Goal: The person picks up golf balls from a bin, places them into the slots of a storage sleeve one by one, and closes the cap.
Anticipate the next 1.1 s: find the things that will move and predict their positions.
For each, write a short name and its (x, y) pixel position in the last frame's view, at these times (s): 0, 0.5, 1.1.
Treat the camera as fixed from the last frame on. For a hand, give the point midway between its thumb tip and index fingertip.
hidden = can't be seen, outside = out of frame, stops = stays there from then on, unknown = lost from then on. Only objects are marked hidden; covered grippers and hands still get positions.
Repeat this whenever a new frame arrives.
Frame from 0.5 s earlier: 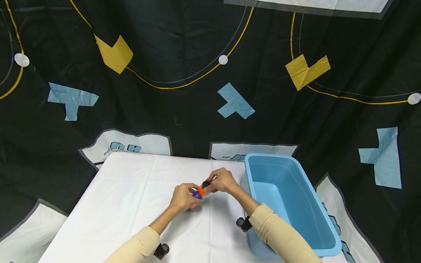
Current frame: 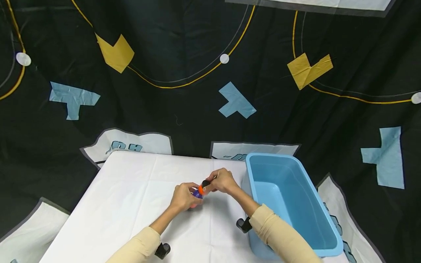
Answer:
golf ball sleeve with black cap: (199, 192) (200, 188) (207, 181)
left hand: (202, 196) (203, 190) (209, 181)
right hand: (206, 187) (214, 183) (221, 178)

